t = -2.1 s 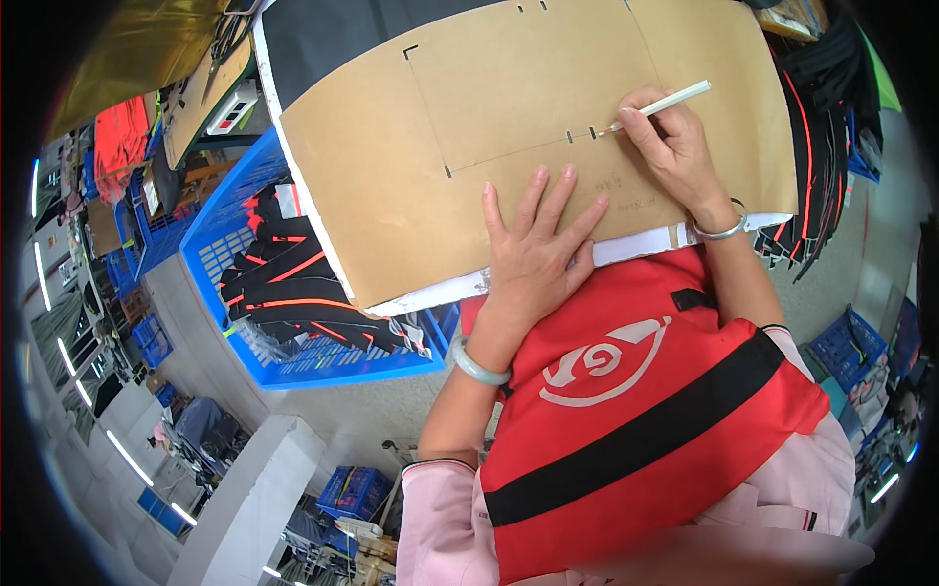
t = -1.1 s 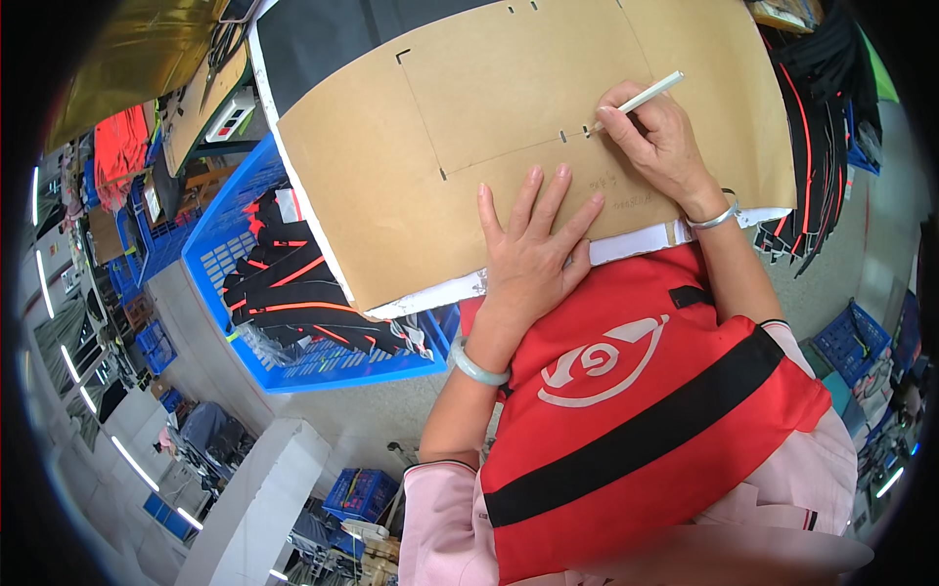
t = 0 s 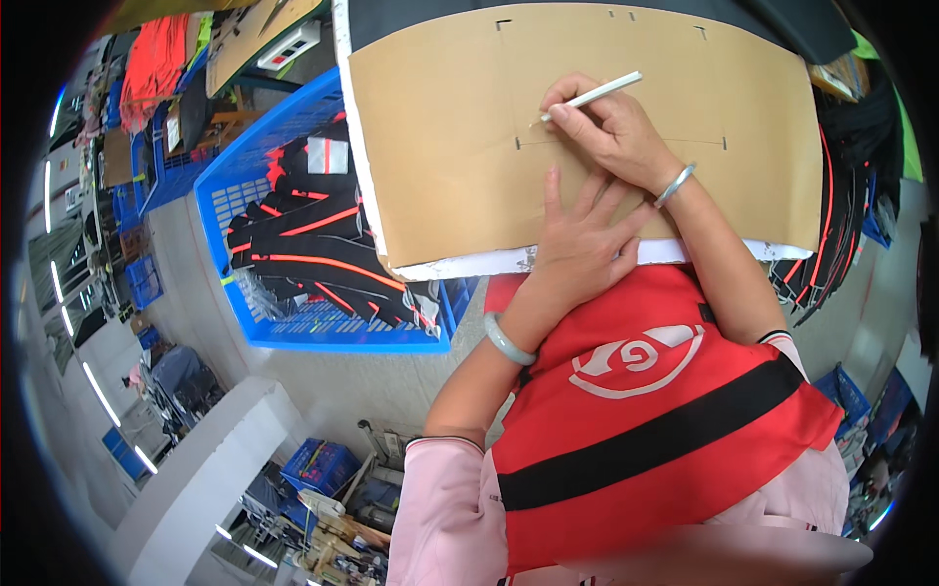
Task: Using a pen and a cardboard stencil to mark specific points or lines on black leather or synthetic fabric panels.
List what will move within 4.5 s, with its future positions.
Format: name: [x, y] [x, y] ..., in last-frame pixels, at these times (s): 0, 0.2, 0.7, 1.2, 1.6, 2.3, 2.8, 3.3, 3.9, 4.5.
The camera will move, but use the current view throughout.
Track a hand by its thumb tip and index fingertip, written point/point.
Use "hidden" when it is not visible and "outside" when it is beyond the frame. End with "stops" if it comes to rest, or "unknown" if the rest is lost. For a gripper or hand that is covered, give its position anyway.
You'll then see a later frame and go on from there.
white marking pencil: [587, 98] [568, 99] [563, 102] [557, 101] [568, 43] [551, 1] [547, 10] [599, 19] [713, 141] [696, 146]
right hand: [552, 112]/[550, 111] [538, 112]/[541, 114] [532, 122]/[538, 120] [526, 122]/[536, 125] [533, 57]/[532, 72] [519, 3]/[524, 13] [513, 15]/[517, 22] [574, 12]/[558, 22] [683, 116]/[667, 105] [668, 131]/[656, 120]

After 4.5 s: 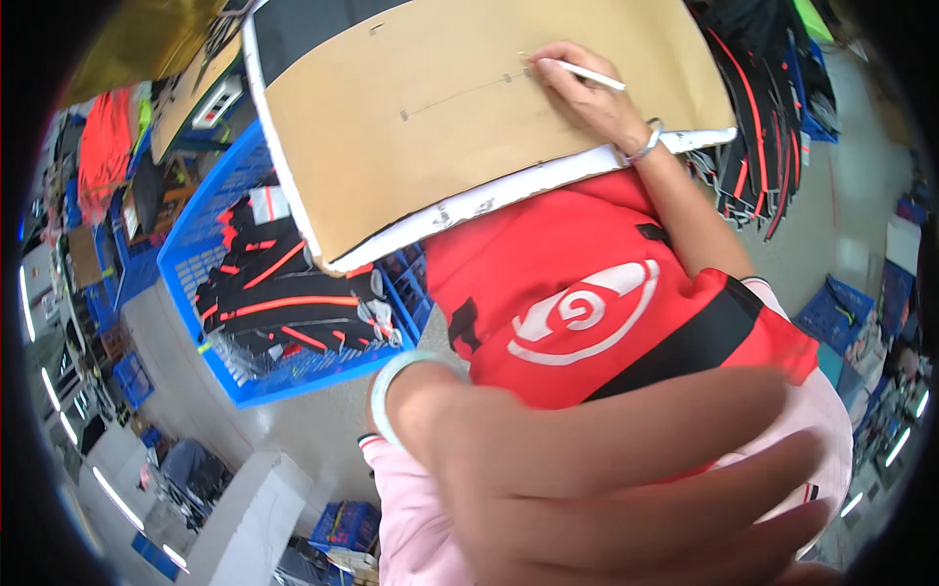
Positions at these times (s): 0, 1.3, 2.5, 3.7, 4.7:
brown cardboard stencil: [484, 91] [484, 91] [484, 91] [484, 91] [513, 83]
left hand: [662, 518]/[698, 489] [745, 485]/[683, 465] [678, 511]/[684, 458] [737, 367]/[749, 376] [512, 173]/[536, 122]
right hand: [544, 65]/[534, 63] [546, 66]/[537, 61] [542, 74]/[534, 70] [545, 68]/[534, 66] [758, 33]/[749, 15]

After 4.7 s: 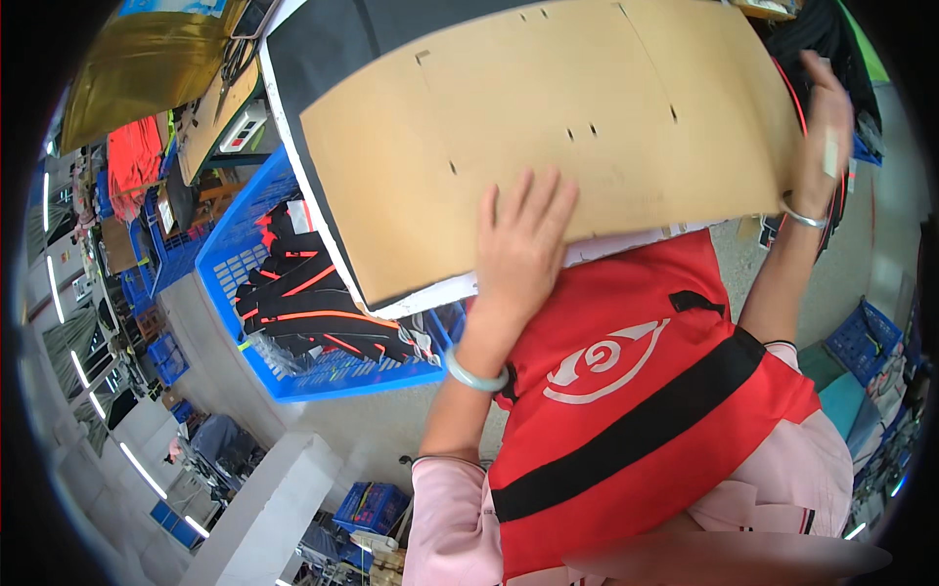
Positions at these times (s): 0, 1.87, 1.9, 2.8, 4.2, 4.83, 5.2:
white marking pencil: hidden [558, 82] [560, 69] [577, 169] [557, 199] [616, 9] outside
brown cardboard stencil: [550, 129] [479, 43] [477, 31] [472, 50] outside [494, 107] [517, 136]
black synthetic fabric panel: [374, 29] [555, 146] [557, 139] [560, 162] [542, 139] outside outside
left hand: [549, 233]/[574, 184] [408, 108]/[405, 45] [381, 90]/[382, 36] [454, 134]/[462, 63] [343, 109]/[332, 21] [438, 271]/[429, 218] [530, 265]/[550, 219]
right hand: [821, 88]/[811, 60] [559, 117]/[556, 107] [557, 98]/[551, 90] [590, 162]/[563, 143] [566, 205]/[571, 192] unknown

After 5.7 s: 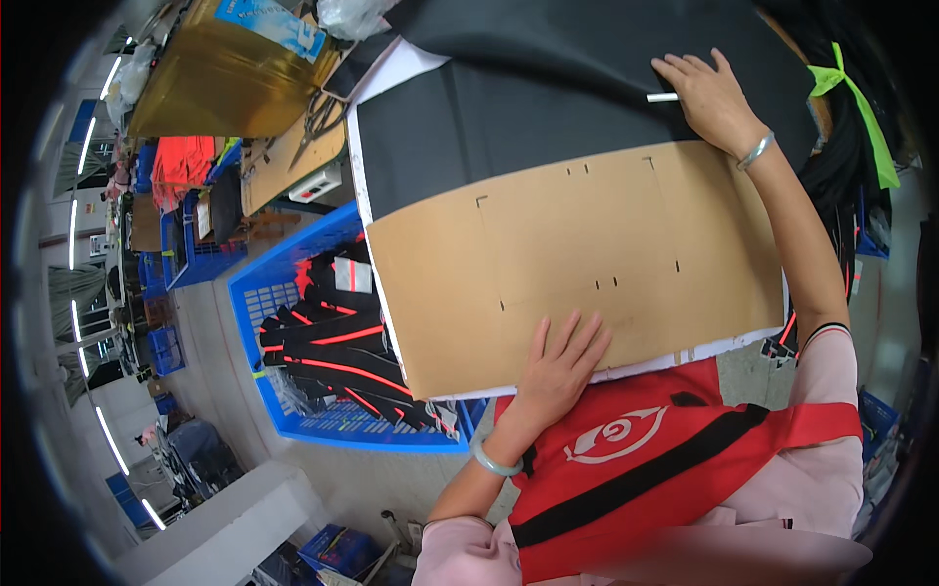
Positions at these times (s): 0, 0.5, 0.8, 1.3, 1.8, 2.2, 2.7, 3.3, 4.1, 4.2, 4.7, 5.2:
white marking pencil: [666, 97] [684, 199] [687, 282] [665, 304] [663, 308] [661, 310] [658, 316] [655, 322] [662, 318] [670, 317] [680, 308] [679, 306]
black synthetic fabric panel: [602, 37] hidden hidden hidden hidden hidden hidden [678, 99] stops
left hand: [587, 368]/[607, 330] [603, 357]/[608, 307] [609, 363]/[611, 300] [601, 354]/[602, 306] unknown
right hand: [694, 83]/[655, 53] [699, 43]/[673, 50] [662, 282]/[655, 260] [654, 308]/[641, 281] unknown

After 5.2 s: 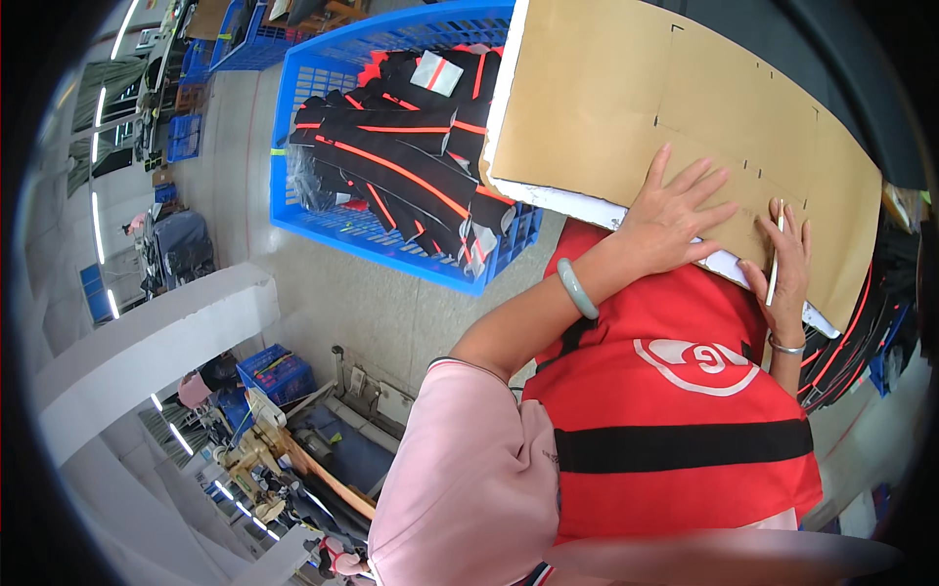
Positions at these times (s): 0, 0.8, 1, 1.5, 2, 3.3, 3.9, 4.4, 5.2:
white marking pencil: [776, 253] [782, 251] [815, 239] [793, 205] [784, 197] [832, 236] [846, 148] [840, 134] [844, 140]
left hand: [715, 248]/[733, 210] [698, 249]/[720, 211] [701, 249]/[722, 212] [698, 252]/[721, 212] stops
right hand: [747, 258]/[763, 219] [750, 260]/[768, 216] [802, 223]/[796, 196] [778, 183]/[768, 182] [769, 176]/[759, 175] [824, 214]/[811, 216] [839, 128]/[827, 122] [829, 114]/[819, 116] [834, 120]/[825, 120]

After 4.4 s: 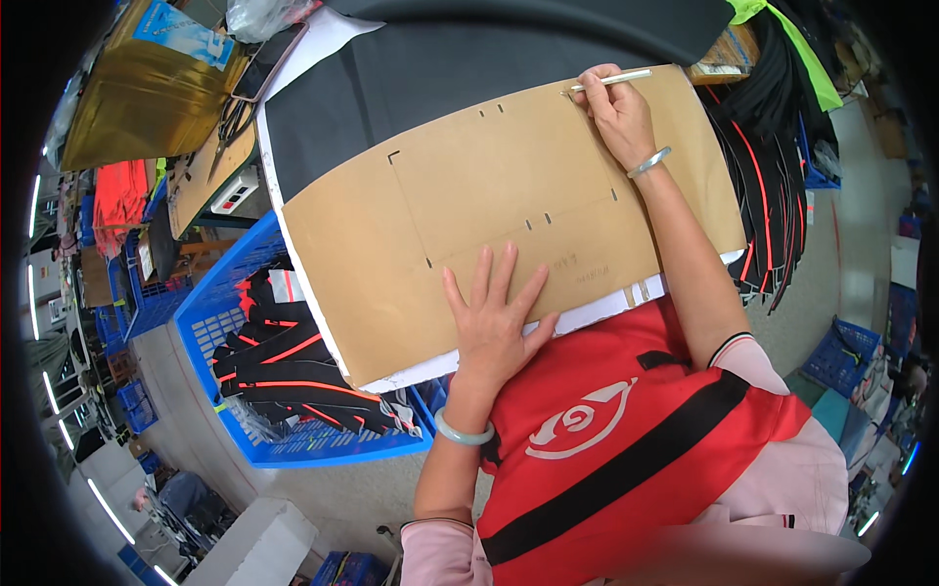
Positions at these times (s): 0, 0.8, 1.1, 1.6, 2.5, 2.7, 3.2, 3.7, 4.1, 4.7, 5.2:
white marking pencil: [609, 81] [616, 82] [557, 91] [542, 102] [529, 101] [531, 93] [457, 117] [440, 125] [436, 130] [432, 137] [431, 138]
right hand: [585, 75]/[580, 84] [593, 75]/[587, 82] [532, 91]/[527, 93] [520, 99]/[520, 101] [505, 106]/[502, 108] [507, 93]/[501, 95] [435, 123]/[428, 125] [414, 130]/[414, 134] [409, 139]/[412, 140] [409, 143]/[411, 140] [408, 148]/[411, 147]

